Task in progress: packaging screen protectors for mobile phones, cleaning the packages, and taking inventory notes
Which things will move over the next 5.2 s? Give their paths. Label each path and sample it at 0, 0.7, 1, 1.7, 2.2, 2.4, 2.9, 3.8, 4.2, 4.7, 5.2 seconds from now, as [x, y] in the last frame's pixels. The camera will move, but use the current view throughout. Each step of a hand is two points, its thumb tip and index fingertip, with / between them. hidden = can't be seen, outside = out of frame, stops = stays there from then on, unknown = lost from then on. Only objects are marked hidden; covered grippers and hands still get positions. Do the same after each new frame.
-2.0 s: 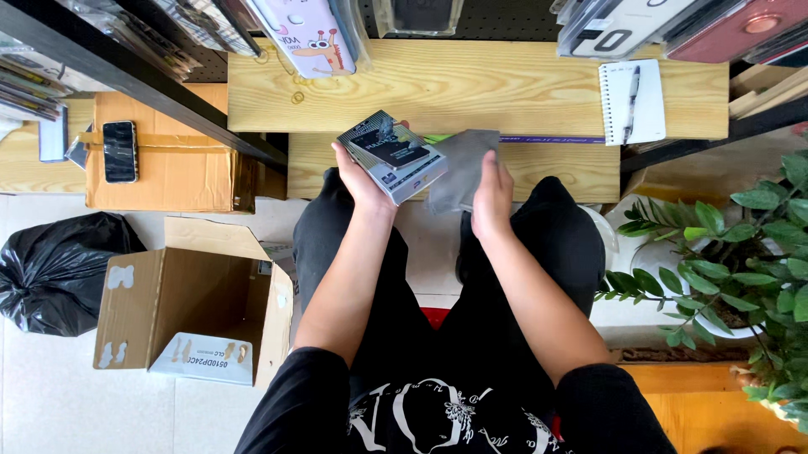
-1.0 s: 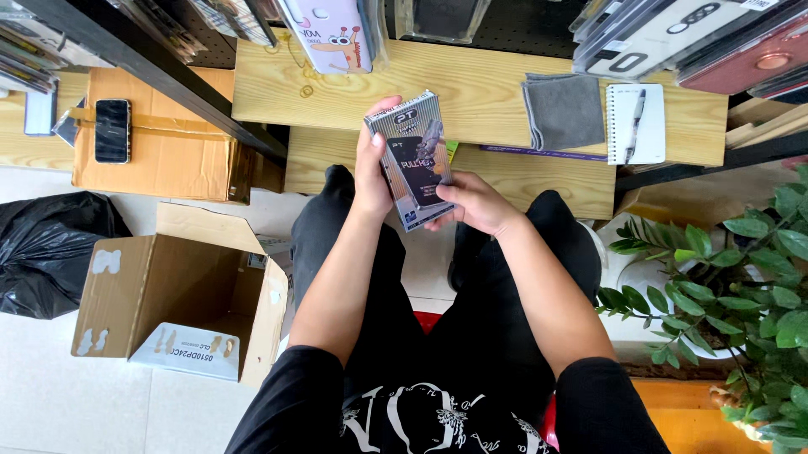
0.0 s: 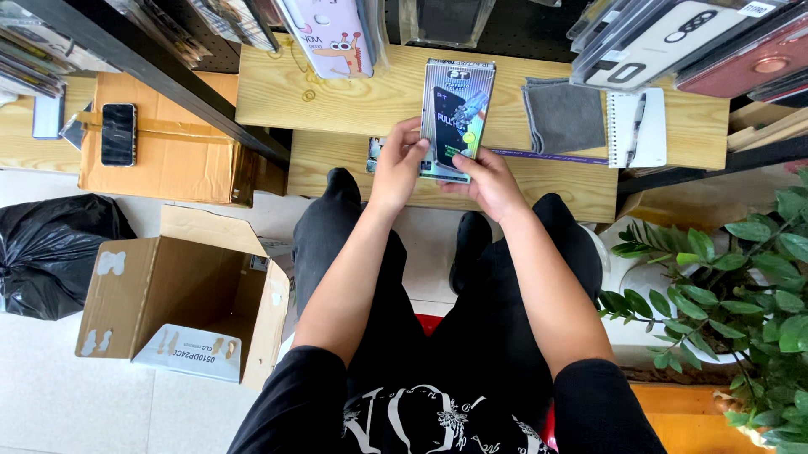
stack of PT screen protector packages: [456, 120] [434, 122] [427, 111] [430, 100] stops
small white spiral notebook: [636, 127] [640, 123] [638, 128] [577, 185] [450, 178] [455, 185] [438, 191] [469, 201] [498, 166] [488, 155] [486, 149]
clear and black ballpoint pen: [636, 127] [643, 115] [640, 124] [591, 243] [536, 209] [591, 191] [539, 144] [531, 157] [554, 143] [560, 134] [553, 135]
left hand: [425, 142]/[424, 119] [417, 144]/[408, 134] [414, 146]/[404, 132] [488, 179]/[496, 161] [427, 148]/[473, 142] [425, 156]/[478, 153] [419, 165]/[454, 168] [454, 174]/[484, 177] [469, 140]/[523, 148] [455, 130]/[499, 139] [455, 130]/[503, 137]
right hand: [452, 156]/[449, 153] [601, 130]/[609, 120] [593, 185]/[627, 143] [593, 231]/[592, 222] [536, 214]/[554, 216] [667, 163]/[619, 172] [576, 97]/[553, 130] [579, 106]/[554, 136] [611, 109]/[582, 114] [614, 97]/[578, 108] [587, 90]/[559, 121]

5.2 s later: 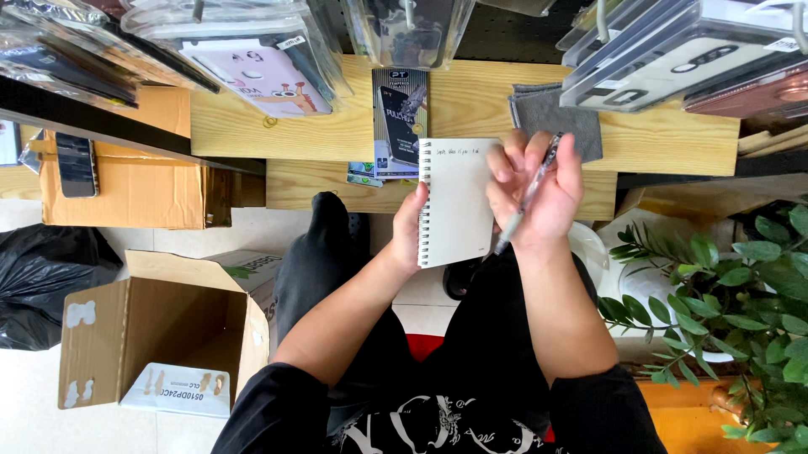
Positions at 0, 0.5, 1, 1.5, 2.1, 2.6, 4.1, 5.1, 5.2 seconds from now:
small white spiral notebook: [457, 202] [464, 208] [466, 227] [471, 234] [459, 233] stops
clear and black ballpoint pen: [529, 192] [521, 188] [510, 230] [531, 231] [499, 250] [497, 243] [503, 245] stops
left hand: [424, 176]/[478, 178] [433, 158]/[485, 171] [430, 196]/[487, 166] [433, 203]/[490, 171] [410, 191]/[490, 170] [411, 191]/[487, 167] [418, 193]/[489, 173] [413, 199]/[486, 176] [411, 197]/[488, 174]
right hand: [569, 135]/[538, 168] [580, 172]/[519, 158] [468, 216]/[466, 204] [480, 204]/[487, 206] [455, 215]/[463, 219] [452, 212]/[460, 213] [460, 206]/[470, 216] stops

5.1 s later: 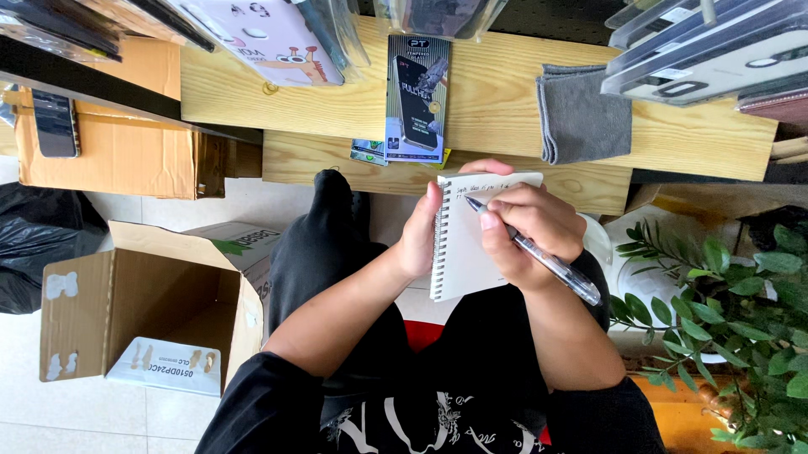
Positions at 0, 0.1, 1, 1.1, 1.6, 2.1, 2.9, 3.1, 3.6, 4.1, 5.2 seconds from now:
clear and black ballpoint pen: [532, 248] [531, 251] [532, 252] [533, 252] [535, 251] [537, 252] [540, 254] [549, 251] [539, 247] [539, 247] [547, 253]
left hand: [433, 195]/[514, 173] [431, 194]/[517, 171] [432, 192]/[515, 170] [432, 193]/[514, 171] [436, 196]/[516, 176] [436, 195]/[517, 174] [435, 196]/[515, 178] [432, 189]/[514, 175] [422, 182]/[507, 165] stops
right hand: [483, 208]/[491, 214] [483, 208]/[490, 214] [484, 209]/[492, 220] [486, 206]/[494, 219] [490, 202]/[497, 218] [491, 201]/[501, 222] [494, 201]/[506, 227] [502, 197]/[512, 224] [496, 201]/[502, 217] [493, 203]/[500, 214] [503, 198]/[510, 221]

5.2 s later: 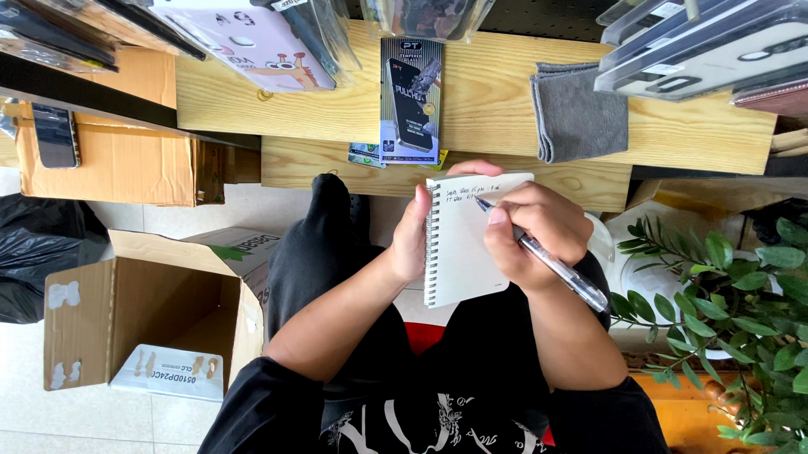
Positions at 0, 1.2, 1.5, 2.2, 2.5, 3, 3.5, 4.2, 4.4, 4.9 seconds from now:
clear and black ballpoint pen: [542, 253] [547, 247] [547, 249] [551, 247] [555, 249] [554, 245] stops
left hand: [416, 190]/[499, 169] [413, 184]/[497, 162] [413, 184]/[497, 162] [415, 185]/[496, 164] [414, 183]/[497, 164] [411, 183]/[495, 164] [410, 181]/[493, 162] stops
right hand: [495, 199]/[504, 222] [498, 199]/[509, 218] [502, 199]/[511, 219] [506, 193]/[517, 221] [509, 195]/[521, 225] [508, 194]/[516, 215] [505, 195]/[515, 218] [508, 191]/[518, 210] [505, 189]/[515, 210] [513, 188]/[522, 214]

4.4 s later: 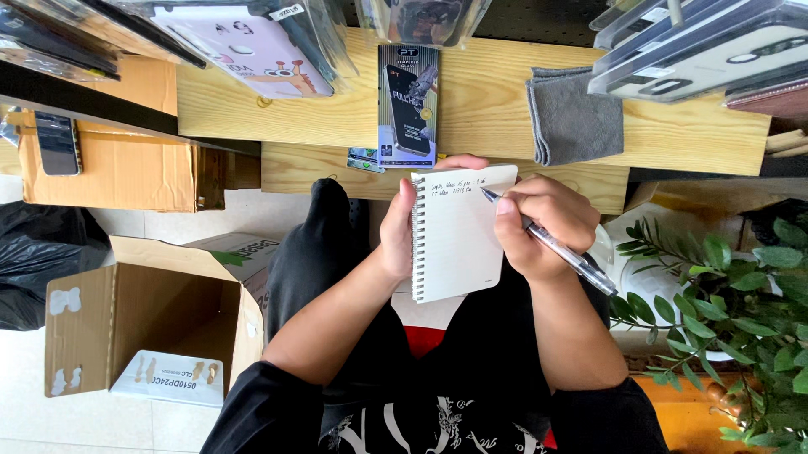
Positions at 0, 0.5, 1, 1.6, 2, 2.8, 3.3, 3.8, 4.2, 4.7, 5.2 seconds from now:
stack of PT screen protector packages: [408, 107] [408, 107] [408, 107] [408, 107] [408, 107] [408, 107] [409, 121] [407, 108] [422, 113] [469, 167] [546, 254]
small white spiral notebook: [462, 233] [463, 234] [462, 235] [462, 234] [459, 234] [447, 230] [557, 192] [684, 148] [667, 156] outside outside
clear and black ballpoint pen: [549, 241] [552, 243] [553, 244] [554, 242] [549, 241] [497, 206] [624, 197] [718, 157] [662, 166] outside outside
left hand: [404, 180]/[486, 162] [404, 182]/[486, 163] [405, 185]/[487, 164] [404, 184]/[485, 165] [401, 177]/[482, 158] [383, 136]/[442, 112] [432, 128]/[412, 98] [437, 148]/[393, 89] [439, 161]/[402, 95] [473, 211]/[433, 130] [498, 279]/[521, 227]
right hand: [500, 191]/[511, 213] [508, 191]/[517, 216] [508, 190]/[519, 220] [508, 188]/[521, 218] [507, 184]/[519, 217] [479, 144]/[493, 141] [567, 129]/[566, 131] [704, 126]/[710, 130] [678, 138]/[666, 97] [540, 144]/[569, 104] [586, 245]/[621, 218]

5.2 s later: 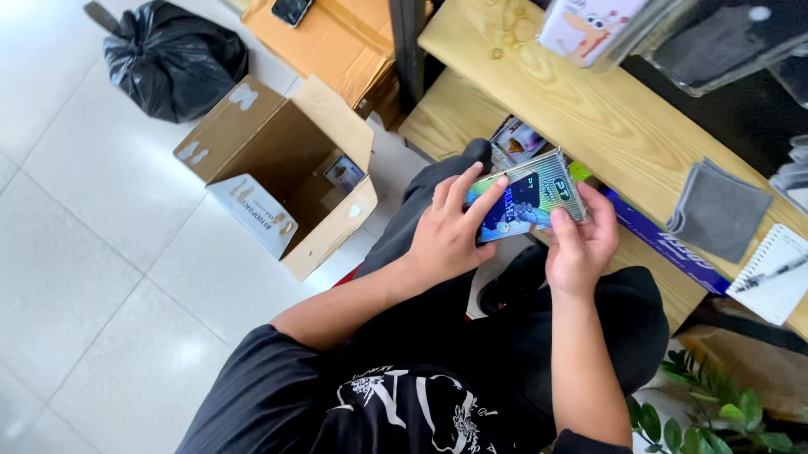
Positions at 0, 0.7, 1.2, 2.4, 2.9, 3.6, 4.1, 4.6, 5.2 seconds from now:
stack of PT screen protector packages: [524, 198] [410, 136] [375, 109] [357, 88] [352, 115] [352, 115] hidden hidden hidden
left hand: [489, 240]/[503, 178] [439, 132]/[417, 73] [393, 81]/[359, 51] [331, 22]/[335, 29] [384, 153]/[379, 146] [303, 305]/[295, 259] [277, 271]/[249, 246] [414, 190]/[402, 183] [417, 162]/[370, 151]
right hand: [559, 209]/[586, 187] [534, 213]/[531, 179] [552, 264]/[538, 244] [517, 341]/[513, 321] [520, 327]/[512, 314] [490, 242]/[487, 236] [434, 256]/[431, 243] [420, 254]/[420, 241] [414, 263]/[411, 245]

